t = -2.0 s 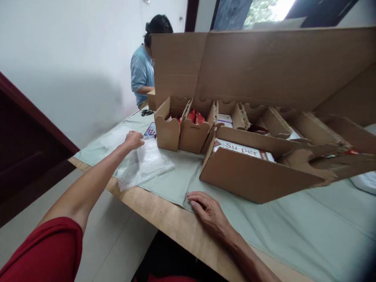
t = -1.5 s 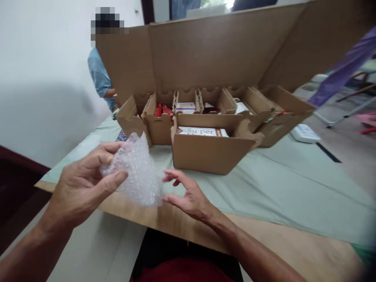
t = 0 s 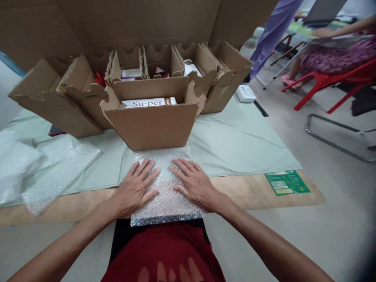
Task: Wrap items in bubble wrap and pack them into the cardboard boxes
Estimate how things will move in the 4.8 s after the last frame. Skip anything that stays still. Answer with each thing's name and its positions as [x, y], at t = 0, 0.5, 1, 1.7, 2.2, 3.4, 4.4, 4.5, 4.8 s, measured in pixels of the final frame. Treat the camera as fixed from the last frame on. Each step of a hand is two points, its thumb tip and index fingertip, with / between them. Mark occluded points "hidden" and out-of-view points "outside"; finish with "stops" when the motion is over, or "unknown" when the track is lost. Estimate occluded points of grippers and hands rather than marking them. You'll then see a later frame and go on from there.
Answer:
bubble wrap sheet: [164, 188] [164, 186] [168, 180] [169, 186] [167, 198] [161, 181] [166, 189] [166, 190] [173, 199]
left hand: [158, 189]/[161, 170] [144, 244]/[158, 202] [142, 186]/[143, 190] [143, 178]/[137, 159] [155, 167]/[163, 155] [150, 204]/[151, 190] [154, 186]/[152, 166] [154, 187]/[152, 165] [162, 197]/[172, 177]
right hand: [172, 186]/[168, 169] [203, 212]/[190, 202] [195, 175]/[193, 178] [192, 186]/[191, 179] [183, 229]/[174, 217] [174, 203]/[163, 199] [168, 178]/[167, 179] [169, 181]/[167, 182] [171, 202]/[172, 190]

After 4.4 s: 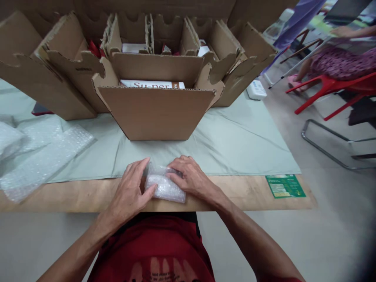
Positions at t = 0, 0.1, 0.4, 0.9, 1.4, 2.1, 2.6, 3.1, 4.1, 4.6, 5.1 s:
bubble wrap sheet: [164, 184] [165, 186] [172, 196] [232, 122] [198, 78] [202, 82] [180, 66] [177, 114] [198, 88] stops
left hand: [153, 180]/[151, 159] [152, 182]/[151, 158] [161, 193]/[174, 174] [156, 176]/[160, 154] [157, 174]/[165, 169] [159, 173]/[166, 169] [160, 142]/[121, 83] [183, 143]/[166, 108] [159, 99]/[165, 100] [160, 98]/[166, 95] [126, 110]/[112, 89]
right hand: [168, 173]/[166, 173] [169, 176]/[166, 177] [170, 199]/[171, 186] [239, 122]/[232, 109] [215, 68]/[199, 77] [216, 61]/[199, 78] unknown

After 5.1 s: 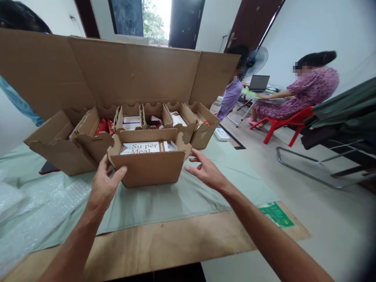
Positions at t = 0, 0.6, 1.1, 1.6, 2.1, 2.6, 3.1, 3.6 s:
bubble wrap sheet: [173, 146] [182, 172] [203, 170] [220, 180] [220, 188] [290, 189] hidden hidden
cardboard box with Super Meal carton: [150, 159] [152, 183] [173, 179] [191, 183] [188, 187] [259, 196] [269, 135] [228, 131]
left hand: [125, 165]/[115, 151] [128, 202]/[115, 186] [143, 198]/[128, 177] [163, 191]/[154, 171] [164, 199]/[158, 191] [165, 202]/[161, 184] [164, 206]/[164, 187] [168, 207]/[173, 190]
right hand: [186, 165]/[187, 151] [183, 191]/[182, 170] [201, 187]/[200, 167] [215, 209]/[224, 183] unknown

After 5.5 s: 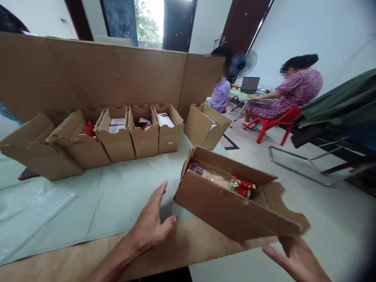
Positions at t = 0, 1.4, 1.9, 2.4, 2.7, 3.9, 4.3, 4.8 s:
cardboard box with Super Meal carton: [206, 128] [206, 128] [202, 126] [198, 125] stops
bubble wrap sheet: [34, 219] [34, 219] [34, 219] [34, 219] [34, 219] [101, 206] [127, 230] [124, 210]

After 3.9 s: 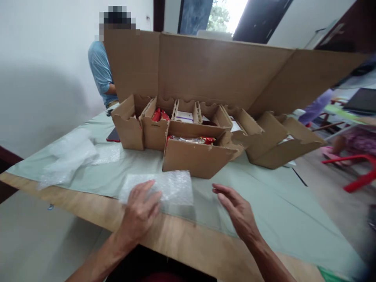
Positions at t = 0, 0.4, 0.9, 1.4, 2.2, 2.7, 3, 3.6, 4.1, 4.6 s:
bubble wrap sheet: [160, 189] [172, 219] [182, 203] [178, 208] [181, 206] [182, 207] [179, 206] [182, 227] [188, 218] [184, 216]
left hand: [155, 201]/[160, 195] [147, 204]/[150, 192] [150, 187]/[151, 188] [147, 203]/[149, 195] [160, 180]/[159, 171] [176, 216]/[176, 191] [182, 225]/[184, 199] outside/[187, 237] [159, 215]/[159, 217] [158, 201]/[158, 188]
right hand: [218, 192]/[214, 186] [194, 212]/[191, 199] [215, 201]/[208, 201] [211, 228]/[215, 235] [213, 180]/[211, 177] [191, 210]/[192, 189] [188, 219]/[188, 196] outside/[208, 256] [229, 237]/[227, 239] [212, 218]/[211, 210]

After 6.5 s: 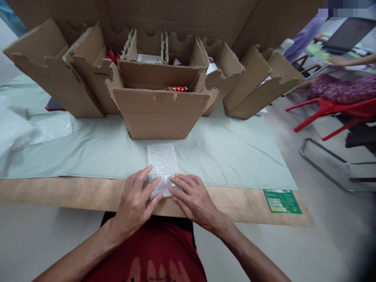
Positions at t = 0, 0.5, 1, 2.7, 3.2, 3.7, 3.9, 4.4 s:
cardboard box with red snack bag: [160, 103] [160, 103] [160, 103] [160, 103] [165, 110] [141, 101] [195, 139] [225, 163]
bubble wrap sheet: [163, 168] [162, 169] [159, 181] [189, 100] [205, 118] [225, 139] [234, 149] hidden
left hand: [157, 192]/[161, 180] [150, 175]/[152, 169] [156, 187]/[156, 175] [124, 119]/[107, 81] [140, 117]/[130, 103] [131, 150]/[113, 115] [165, 172]/[148, 139] [184, 159]/[181, 138]
right hand: [175, 197]/[168, 193] [171, 186]/[167, 177] [170, 187]/[163, 184] [207, 89]/[202, 87] [198, 121]/[194, 119] [197, 122]/[194, 117] [241, 160]/[232, 149] [246, 209]/[259, 179]

